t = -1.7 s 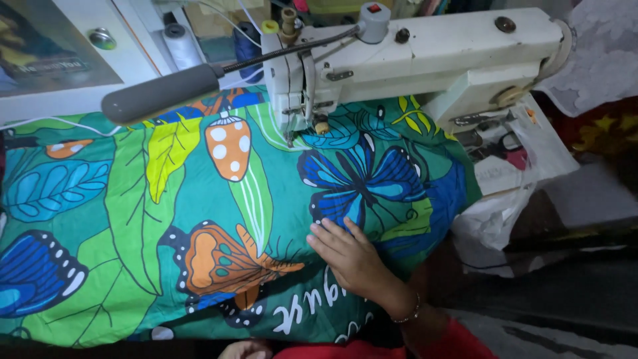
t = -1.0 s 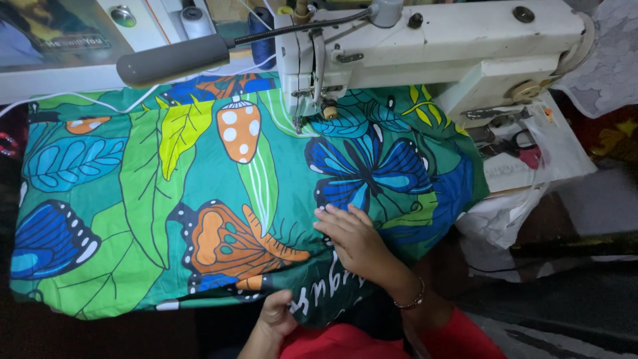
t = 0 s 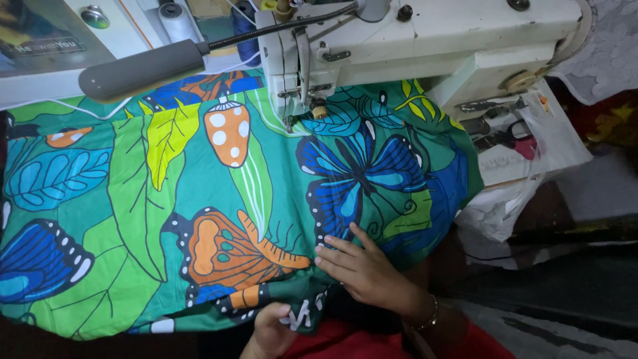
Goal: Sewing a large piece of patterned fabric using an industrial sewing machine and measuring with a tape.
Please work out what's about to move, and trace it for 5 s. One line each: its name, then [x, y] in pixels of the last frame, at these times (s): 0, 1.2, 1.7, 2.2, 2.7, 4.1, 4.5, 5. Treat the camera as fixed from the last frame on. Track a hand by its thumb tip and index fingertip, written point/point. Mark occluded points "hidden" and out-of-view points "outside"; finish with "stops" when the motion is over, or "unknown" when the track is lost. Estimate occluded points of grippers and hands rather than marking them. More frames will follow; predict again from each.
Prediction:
green butterfly-print fabric: [254, 214] [259, 207] [256, 190] [247, 176] [244, 174] [241, 170] [239, 163] [242, 176]
left hand: [283, 314]/[299, 280] [145, 251]/[113, 230] [142, 224]/[116, 207] [137, 193]/[112, 176] [135, 170]/[110, 152] [137, 142]/[111, 127] [136, 126]/[111, 109] [287, 148]/[291, 135]
right hand: [340, 275]/[318, 262] [347, 264]/[332, 259] [347, 244]/[328, 232] [337, 211]/[319, 202] [327, 194]/[309, 184] [322, 168]/[306, 157] [315, 159]/[302, 149] [315, 164]/[303, 152]

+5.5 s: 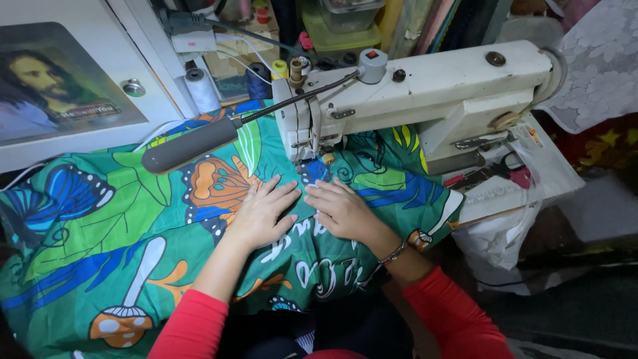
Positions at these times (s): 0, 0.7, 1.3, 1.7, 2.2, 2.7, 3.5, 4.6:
left hand: [295, 218]/[300, 192] [292, 207]/[296, 182] [292, 203]/[296, 179] [292, 205]/[295, 181] [291, 202]/[294, 179] [291, 205]/[296, 181] [292, 206]/[297, 181] [292, 211]/[296, 186]
right hand: [313, 216]/[305, 201] [320, 221]/[309, 194] [469, 160]/[475, 135] [466, 161]/[473, 139] [466, 159]/[464, 151] [467, 156]/[463, 160] [470, 156]/[466, 148] [467, 154]/[462, 163]

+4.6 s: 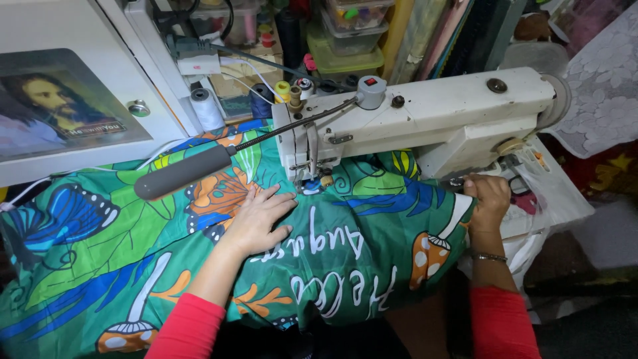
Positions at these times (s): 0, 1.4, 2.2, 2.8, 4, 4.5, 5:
left hand: [290, 230]/[296, 204] [288, 220]/[295, 195] [289, 224]/[296, 199] [290, 220]/[295, 195] [305, 216]/[298, 192] [310, 239]/[306, 204] [311, 252]/[308, 214]
right hand: [470, 177]/[465, 185] [473, 180]/[469, 173] [472, 178]/[467, 178] [475, 181]/[471, 172] [583, 103]/[606, 93] [561, 110]/[554, 123] [555, 114]/[553, 130]

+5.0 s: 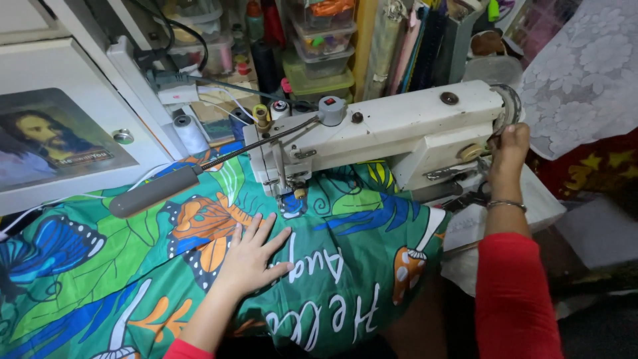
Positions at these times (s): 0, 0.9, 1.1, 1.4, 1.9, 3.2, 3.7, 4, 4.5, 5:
green butterfly-print fabric: [224, 254] [243, 248] [237, 245] [234, 249] [224, 260] [220, 259] [220, 258] [220, 260] stops
red thread snips: hidden [425, 229] [425, 229] [426, 227] [426, 223] [490, 224] [378, 266] [313, 252] [302, 261] [297, 262]
left hand: [292, 265]/[289, 228] [277, 305]/[280, 261] [268, 302]/[269, 262] [259, 247]/[265, 231] [277, 231]/[281, 230] [281, 241]/[287, 253] [283, 244]/[280, 254] [284, 248]/[285, 256] [271, 237]/[286, 245] [267, 231]/[282, 243]
right hand: [512, 122]/[512, 136] [514, 124]/[508, 123] [463, 179]/[459, 180] [428, 224]/[428, 221] [419, 237]/[425, 235] [489, 245]/[496, 225] [372, 268]/[365, 250] [320, 260]/[308, 242] [301, 267]/[302, 263] [293, 271]/[299, 269]

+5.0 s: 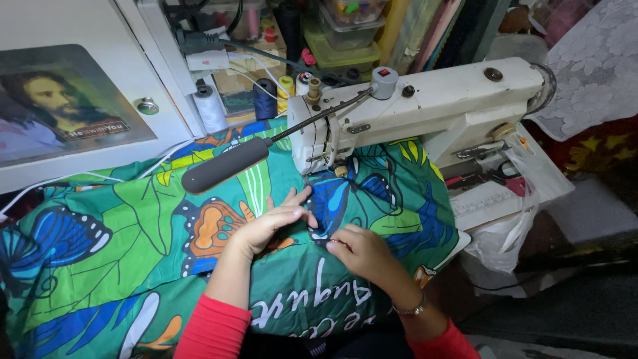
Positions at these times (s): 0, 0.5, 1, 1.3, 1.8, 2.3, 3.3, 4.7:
green butterfly-print fabric: [249, 239] [250, 249] [244, 254] [233, 241] [232, 237] [233, 237] [249, 259] [290, 262]
red thread snips: [327, 240] [340, 279] [352, 316] [340, 226] [318, 200] [316, 203] [443, 351] [480, 171]
left hand: [303, 209]/[317, 221] [307, 243]/[302, 225] [295, 290]/[307, 263] [291, 220]/[291, 189] [293, 192]/[291, 177] [297, 197]/[297, 181] [337, 322]/[348, 277] [265, 233]/[245, 206]
right hand: [328, 249]/[333, 247] [330, 334]/[315, 329] [364, 328]/[345, 314] [351, 227]/[331, 222] [322, 207]/[317, 188] [312, 212]/[311, 193] [414, 344]/[406, 342] [488, 183]/[485, 159]

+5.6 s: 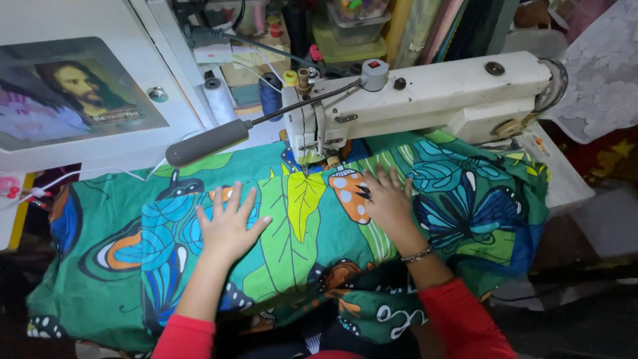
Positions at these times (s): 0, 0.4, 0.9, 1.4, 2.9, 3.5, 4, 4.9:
green butterfly-print fabric: [299, 239] [319, 234] [329, 229] stops
red thread snips: [365, 192] [395, 186] [358, 194] [369, 192] [388, 174] stops
left hand: [270, 219]/[257, 192] [299, 224]/[283, 194] [314, 214]/[299, 183] [315, 211]/[302, 180] [317, 211]/[307, 182] [314, 212]/[306, 182] [313, 210]/[307, 181] [313, 206]/[308, 179]
right hand: [371, 199]/[365, 172] [400, 190]/[396, 166] [362, 191]/[352, 170] [373, 190]/[361, 170] [574, 91]/[564, 98] [453, 124]/[448, 120] [318, 167]/[318, 168] [318, 154]/[320, 146]

